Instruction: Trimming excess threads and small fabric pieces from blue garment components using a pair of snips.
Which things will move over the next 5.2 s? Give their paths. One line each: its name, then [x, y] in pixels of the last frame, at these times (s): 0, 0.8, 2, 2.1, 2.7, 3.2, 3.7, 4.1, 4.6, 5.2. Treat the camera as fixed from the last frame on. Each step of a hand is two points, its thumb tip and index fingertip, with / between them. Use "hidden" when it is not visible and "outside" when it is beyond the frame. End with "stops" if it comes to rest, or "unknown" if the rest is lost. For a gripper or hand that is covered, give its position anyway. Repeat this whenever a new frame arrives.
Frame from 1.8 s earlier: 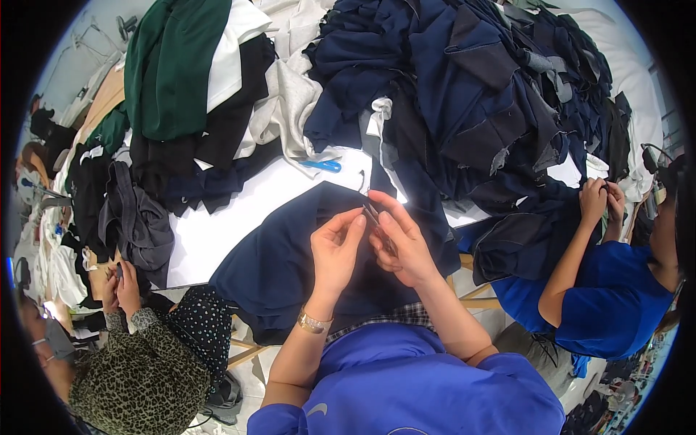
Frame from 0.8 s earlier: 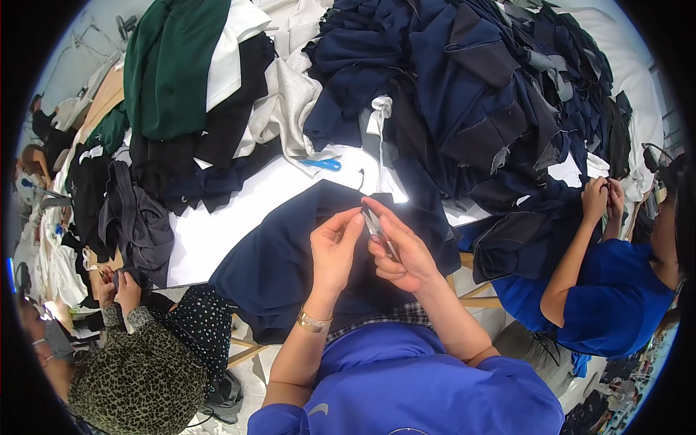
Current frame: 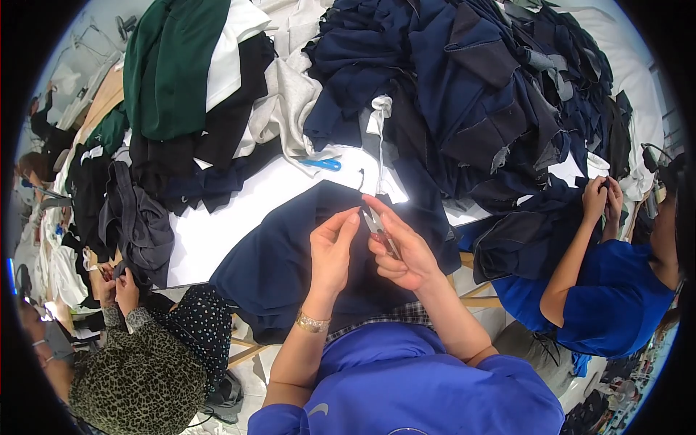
red-handled metal thread snips: [378, 229] [392, 219] [397, 215] [400, 213] [394, 214] [420, 208] [418, 207] [420, 208] [415, 202] [402, 215]
left hand: [355, 217]/[362, 209] [358, 219]/[362, 209] [357, 218]/[364, 207] [364, 225]/[369, 211] [354, 213]/[360, 202] [343, 208]/[335, 190] [341, 204]/[349, 186] [364, 218]/[368, 214] [362, 214]/[363, 216] [366, 215]/[365, 209]
right hand: [386, 216]/[366, 199] [398, 204]/[381, 183] [371, 227]/[373, 222] [373, 226]/[380, 222] [372, 222]/[380, 205] [392, 203]/[404, 208] [386, 213]/[395, 202] [387, 216]/[388, 213] [387, 207]/[387, 208] [386, 224]/[383, 168]

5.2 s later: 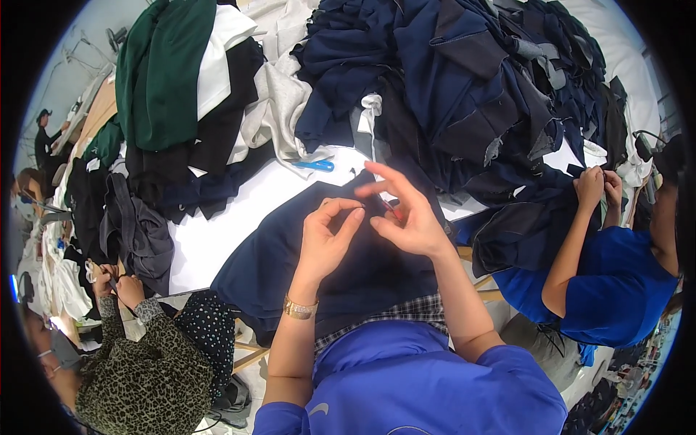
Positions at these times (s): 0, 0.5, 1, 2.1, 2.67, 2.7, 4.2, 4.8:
red-handled metal thread snips: [395, 212] [395, 202] [412, 201] [401, 204] [402, 194] [402, 198] [376, 229] [376, 237]
right hand: [379, 222]/[373, 166] [370, 217]/[371, 213] [374, 203]/[390, 192] [381, 213]/[376, 199] [396, 194]/[385, 182] [401, 197]/[382, 188] [384, 219]/[363, 203] [382, 226]/[366, 204]

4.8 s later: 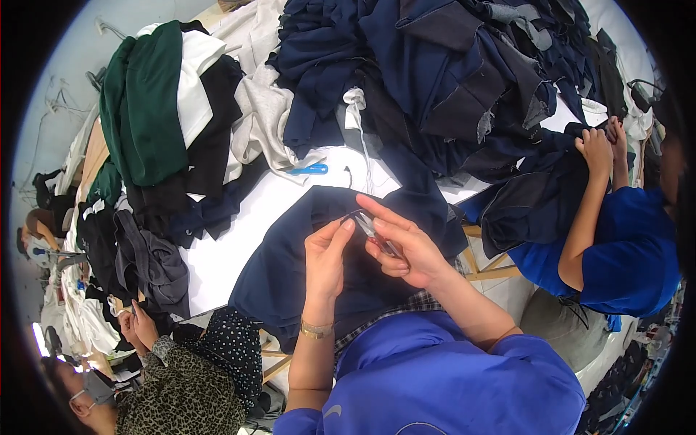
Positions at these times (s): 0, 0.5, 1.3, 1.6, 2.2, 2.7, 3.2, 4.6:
red-handled metal thread snips: [375, 235] [379, 227] [377, 231] [402, 210] [404, 195] [409, 189] [384, 229] [405, 192]
left hand: [348, 223]/[357, 217] [354, 226]/[362, 219] [356, 227]/[362, 216] [353, 227]/[357, 215] [361, 232]/[364, 227] stops
right hand: [379, 223]/[361, 202] [383, 216]/[365, 193] [380, 220]/[363, 197] [399, 202]/[381, 185] [385, 194]/[387, 191] [394, 189]/[393, 185] [390, 217]/[367, 209] [389, 197]/[390, 206]

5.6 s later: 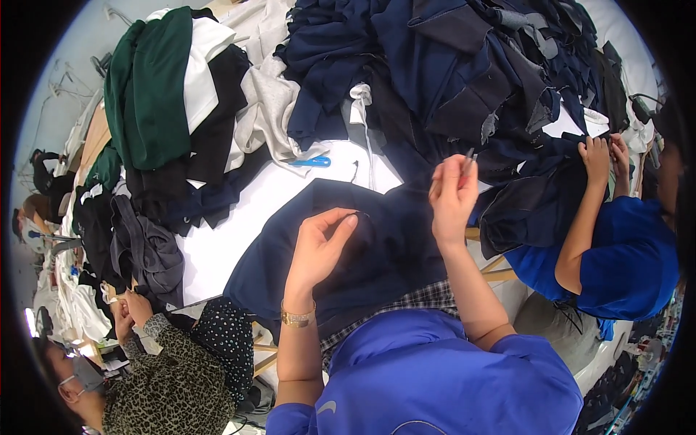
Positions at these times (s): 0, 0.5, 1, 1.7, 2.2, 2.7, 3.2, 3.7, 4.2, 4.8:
red-handled metal thread snips: [465, 170] [377, 227] [380, 217] [388, 201] [406, 188] [399, 186] [386, 190] [386, 204] [414, 189] [410, 196]
left hand: [354, 220]/[356, 218] [359, 218]/[363, 217] [359, 219]/[366, 220] [379, 220]/[368, 197] [363, 212]/[365, 201] [363, 215]/[362, 202] [357, 214]/[358, 205] [342, 201]/[358, 198] [328, 186]/[333, 187] [318, 181]/[319, 187]
right hand: [451, 159]/[444, 165] [384, 219]/[373, 208] [385, 211]/[380, 200] [374, 204]/[377, 204] [387, 193]/[384, 186] [376, 190]/[372, 176] [365, 191]/[366, 173] [364, 211]/[365, 201] [390, 190]/[397, 191] [388, 195]/[395, 197]

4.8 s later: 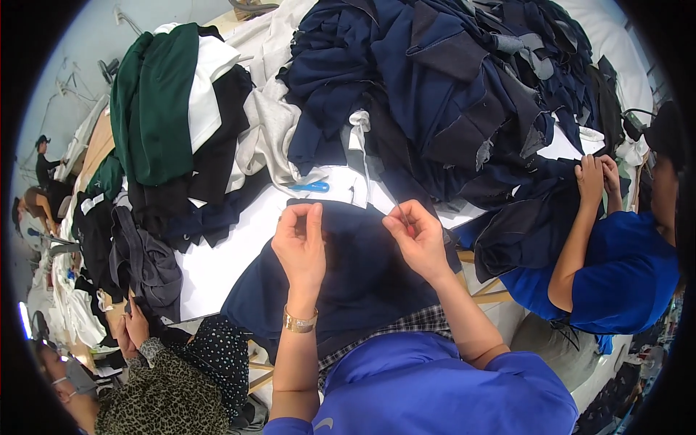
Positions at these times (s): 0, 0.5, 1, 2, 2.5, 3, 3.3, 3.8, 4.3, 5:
red-handled metal thread snips: [406, 222] [398, 232] [366, 280] [398, 220] [401, 218] [401, 220] [401, 220] [409, 215] [420, 200] [372, 219]
navy blue garment piece: [339, 272] [339, 275] [338, 279] [340, 277] [339, 277] [338, 277] [338, 278] [327, 284] [297, 288] [285, 289]
left hand: [317, 206]/[318, 212] [366, 231]/[360, 222] [341, 231]/[342, 222] [357, 237]/[357, 231] [356, 239]/[358, 231] [354, 236]/[357, 230] [356, 237]/[359, 231] [319, 225]/[321, 219] [192, 287]/[194, 280] [196, 278]/[197, 269]
right hand: [384, 221]/[392, 223] [379, 231]/[386, 227] [369, 272]/[364, 264] [377, 228]/[378, 229] [380, 225]/[380, 225] [379, 226]/[380, 226] [381, 227]/[381, 227] [396, 215]/[394, 202] [406, 204]/[403, 195] [357, 222]/[354, 213]

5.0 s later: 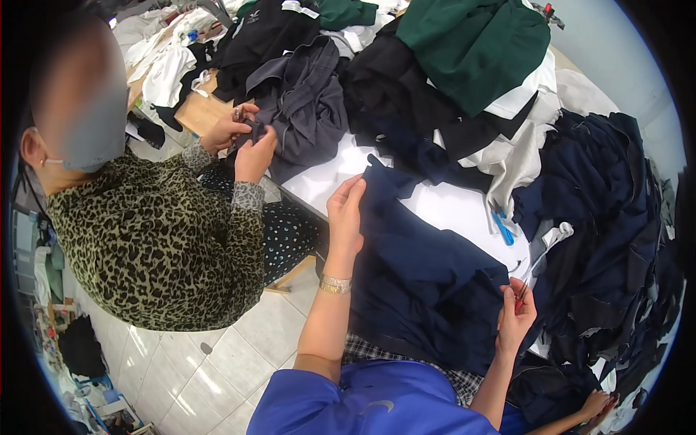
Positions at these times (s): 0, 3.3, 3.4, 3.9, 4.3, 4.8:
red-handled metal thread snips: [520, 298] [516, 302] [510, 301] [544, 328] [522, 339] [534, 341]
navy blue garment piece: [426, 277] [427, 286] [419, 290] [463, 309] [488, 308] [477, 323]
left hand: [361, 181]/[365, 174] [378, 227]/[383, 224] [383, 234]/[376, 225] [437, 226]/[438, 208] [481, 124]/[489, 105] [498, 261]/[497, 251]
right hand: [511, 289]/[512, 281] [507, 294]/[509, 286] [503, 294]/[505, 285] [538, 315]/[540, 309] [520, 333]/[528, 333] [532, 323]/[539, 318]

